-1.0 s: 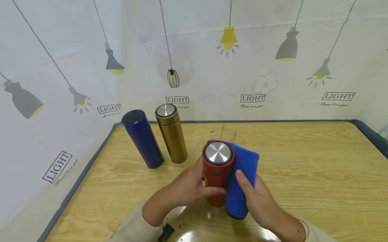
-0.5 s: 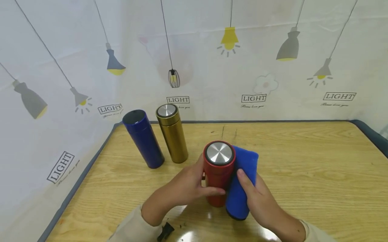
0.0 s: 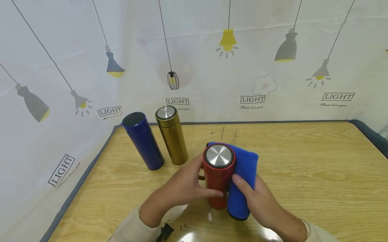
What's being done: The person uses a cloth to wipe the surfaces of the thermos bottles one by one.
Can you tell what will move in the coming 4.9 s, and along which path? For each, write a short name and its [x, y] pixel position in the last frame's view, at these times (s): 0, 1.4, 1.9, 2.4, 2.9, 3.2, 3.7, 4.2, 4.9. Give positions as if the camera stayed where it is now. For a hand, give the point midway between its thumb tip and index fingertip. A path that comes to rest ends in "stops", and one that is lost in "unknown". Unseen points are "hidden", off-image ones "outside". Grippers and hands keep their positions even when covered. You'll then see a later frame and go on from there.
red thermos bottle: [218, 179] [219, 178] [218, 179] [216, 186] [217, 184] [217, 185] [218, 180] [199, 166] [215, 165]
blue cloth: [242, 177] [244, 181] [240, 150] [221, 157] [220, 158] [222, 158] [259, 165] [245, 188] [241, 199]
left hand: [220, 170] [222, 170] [224, 170] [225, 170] [223, 170] [223, 170] [222, 171] [205, 160] [223, 163]
right hand: [229, 165] [233, 162] [232, 144] [218, 166] [220, 165] [223, 167] [263, 155] [247, 166] [240, 170]

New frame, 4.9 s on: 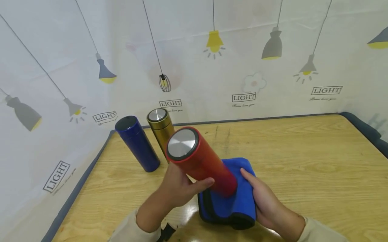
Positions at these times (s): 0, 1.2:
red thermos bottle: [203, 163] [145, 163]
left hand: [210, 160] [151, 155]
right hand: [231, 167] [254, 167]

